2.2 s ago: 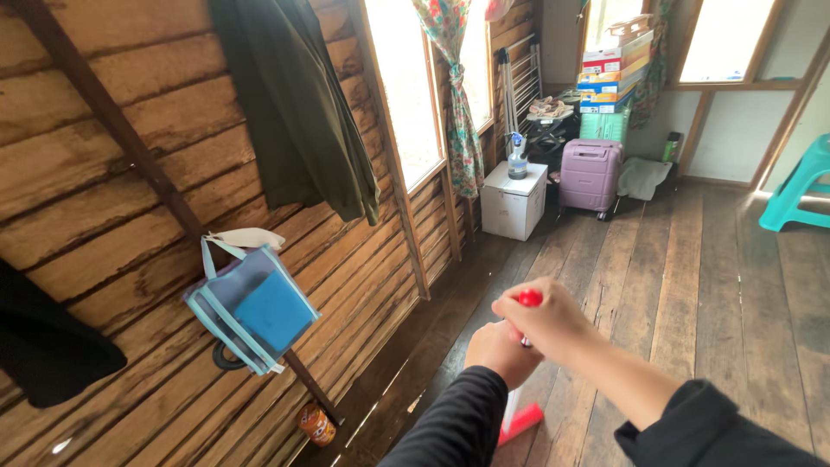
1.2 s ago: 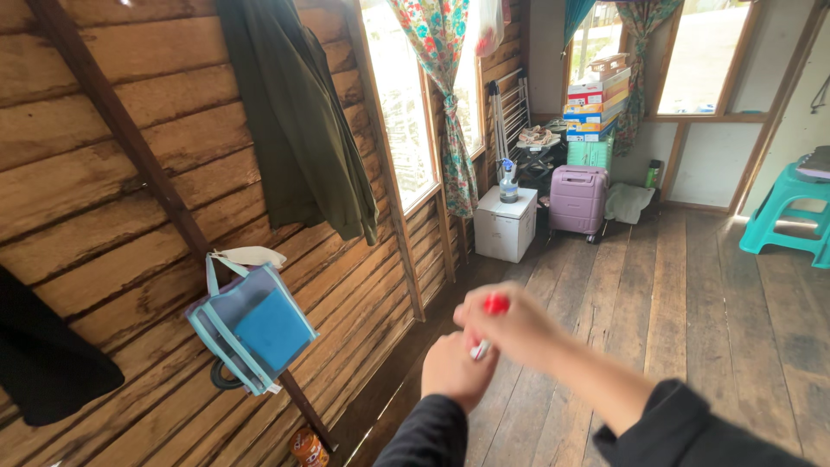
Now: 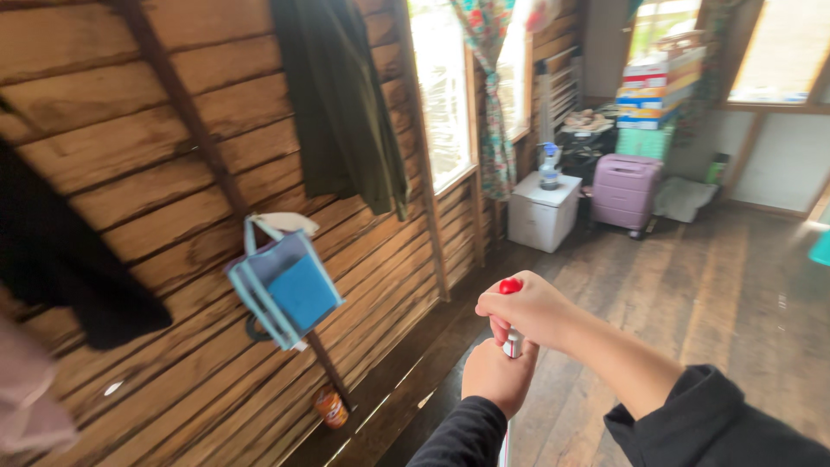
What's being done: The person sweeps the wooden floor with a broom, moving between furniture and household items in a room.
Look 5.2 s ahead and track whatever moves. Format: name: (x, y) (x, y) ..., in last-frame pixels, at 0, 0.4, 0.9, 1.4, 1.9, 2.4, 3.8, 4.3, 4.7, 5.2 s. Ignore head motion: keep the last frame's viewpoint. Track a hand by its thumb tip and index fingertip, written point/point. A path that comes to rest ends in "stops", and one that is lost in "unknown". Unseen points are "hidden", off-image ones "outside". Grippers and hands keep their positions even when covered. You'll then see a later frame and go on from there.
red and white broom: (511, 357) (495, 352) outside outside outside hidden hidden hidden hidden outside
left hand: (533, 338)/(519, 363) (504, 341)/(504, 351) (507, 457)/outside outside outside outside unknown
right hand: (481, 307)/(503, 322) (462, 279)/(494, 312) (467, 417)/(508, 453) outside outside unknown

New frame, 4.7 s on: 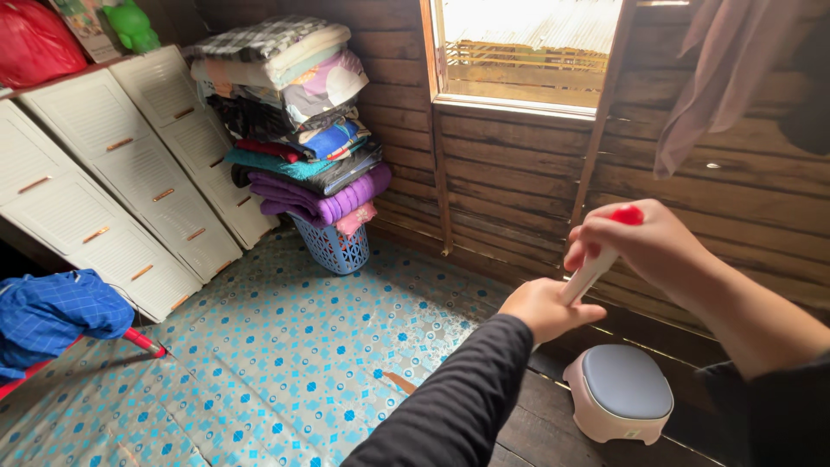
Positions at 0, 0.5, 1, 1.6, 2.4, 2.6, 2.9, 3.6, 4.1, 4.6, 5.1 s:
red and white broom: (578, 285) (683, 389) outside outside outside outside outside outside outside outside outside
left hand: (605, 310)/(580, 318) (694, 410)/(658, 419) outside outside outside outside outside outside outside outside outside
right hand: (583, 231)/(575, 243) (718, 344)/(726, 371) outside outside unknown

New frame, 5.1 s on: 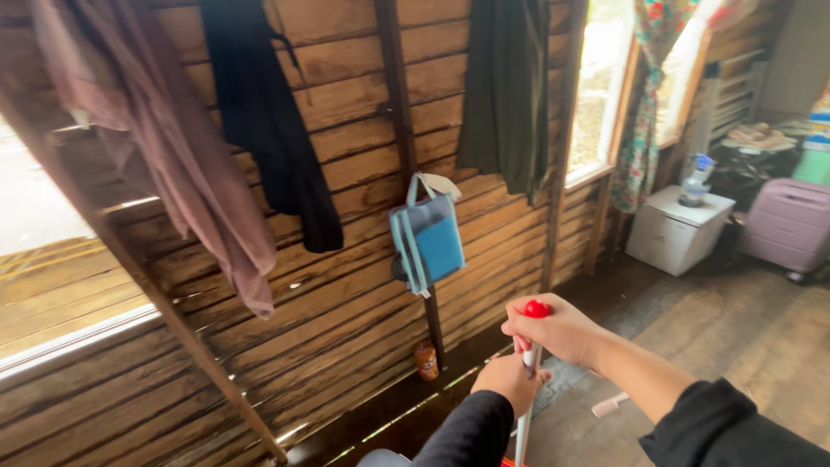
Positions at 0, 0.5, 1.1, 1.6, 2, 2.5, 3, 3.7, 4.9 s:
red and white broom: (528, 389) (529, 370) (548, 333) (611, 279) (643, 269) (644, 289) (656, 304) (744, 357) (711, 254)
left hand: (548, 376)/(534, 379) (554, 360)/(539, 360) (557, 334)/(546, 335) (610, 278)/(598, 280) (649, 273)/(637, 276) (667, 296)/(656, 295) (688, 317)/(681, 316) (773, 371)/(759, 366) (725, 297)/(729, 304)
right hand: (505, 326)/(526, 339) (509, 309)/(531, 324) (520, 262)/(541, 272) (590, 200)/(607, 209) (626, 195)/(649, 202) (646, 209)/(654, 223) (669, 231)/(679, 244) (782, 274)/(793, 287) (762, 189)/(737, 206)

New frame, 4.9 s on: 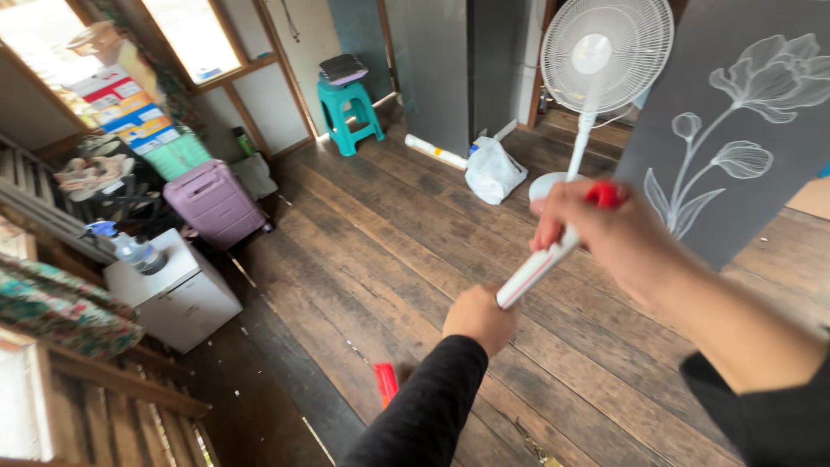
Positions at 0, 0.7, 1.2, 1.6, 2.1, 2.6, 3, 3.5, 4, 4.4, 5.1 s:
red and white broom: (508, 293) (592, 365) (637, 377) (614, 319) (486, 291) (465, 292) (430, 274) (446, 213) (421, 169) (386, 115) (392, 54)
left hand: (519, 299)/(510, 299) (608, 377)/(606, 399) (646, 376)/(652, 389) (644, 331)/(618, 331) (510, 302)/(487, 302) (483, 305)/(469, 300) (457, 284)/(449, 284) (465, 234)/(459, 236) (441, 193)/(434, 194) (407, 130)/(414, 136) (403, 68)/(403, 77)
right hand: (538, 203)/(550, 239) (608, 265)/(644, 311) (657, 281)/(701, 329) (670, 181)/(705, 238) (471, 261)/(490, 281) (443, 265)/(459, 280) (406, 228)/(424, 243) (430, 159)/(443, 172) (398, 109)/(407, 121) (361, 51)/(374, 66) (375, 4)/(390, 17)

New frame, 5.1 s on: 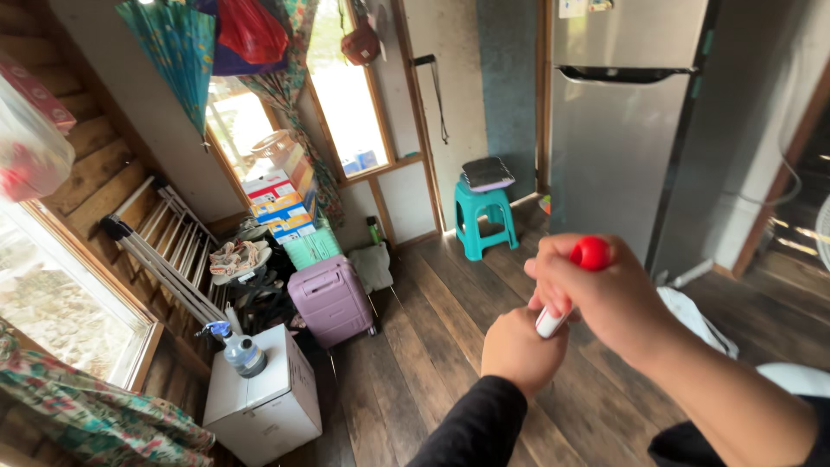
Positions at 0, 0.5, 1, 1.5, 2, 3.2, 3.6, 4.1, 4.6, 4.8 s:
red and white broom: (549, 323) (570, 304) (490, 294) (421, 298) (407, 263) (439, 155) (412, 139) (412, 119) (408, 111) (404, 114)
left hand: (562, 324)/(557, 330) (577, 307)/(569, 306) (506, 293)/(504, 293) (441, 296)/(440, 298) (428, 268)/(426, 272) (454, 158)/(454, 163) (429, 141)/(431, 146) (428, 124)/(431, 132) (418, 119)/(418, 127) (413, 123)/(411, 131)
right hand: (538, 261)/(564, 296) (548, 257)/(583, 274) (450, 250)/(481, 259) (380, 260)/(408, 265) (368, 224)/(392, 230) (418, 118)/(432, 124) (394, 102)/(403, 108) (397, 90)/(403, 98) (399, 84)/(399, 89) (397, 90)/(397, 94)

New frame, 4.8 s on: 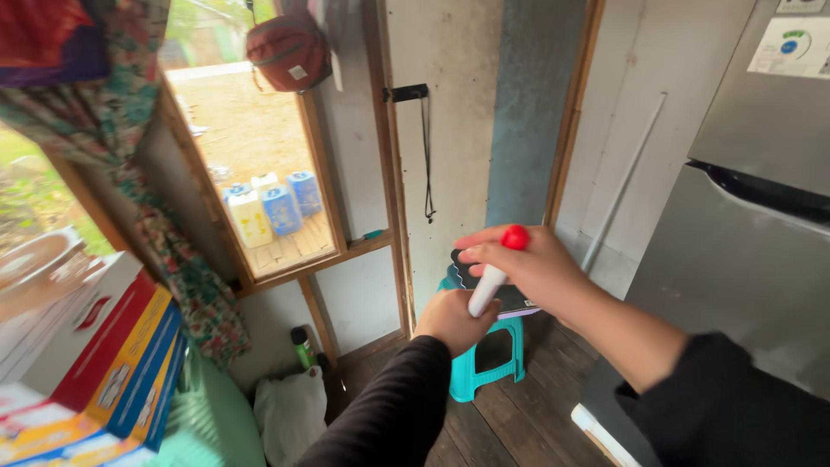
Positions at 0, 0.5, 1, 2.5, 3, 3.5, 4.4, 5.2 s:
red and white broom: (482, 297) (478, 284) (525, 294) (558, 313) (631, 325) (646, 377) outside outside
left hand: (497, 306)/(484, 317) (493, 294)/(485, 302) (547, 325)/(541, 332) (568, 341)/(552, 353) (666, 355)/(629, 366) (655, 413)/(645, 400) outside outside
right hand: (478, 249)/(464, 246) (469, 244)/(475, 260) (531, 217)/(532, 239) (570, 263)/(582, 287) (660, 235)/(673, 262) (661, 337)/(659, 361) outside outside

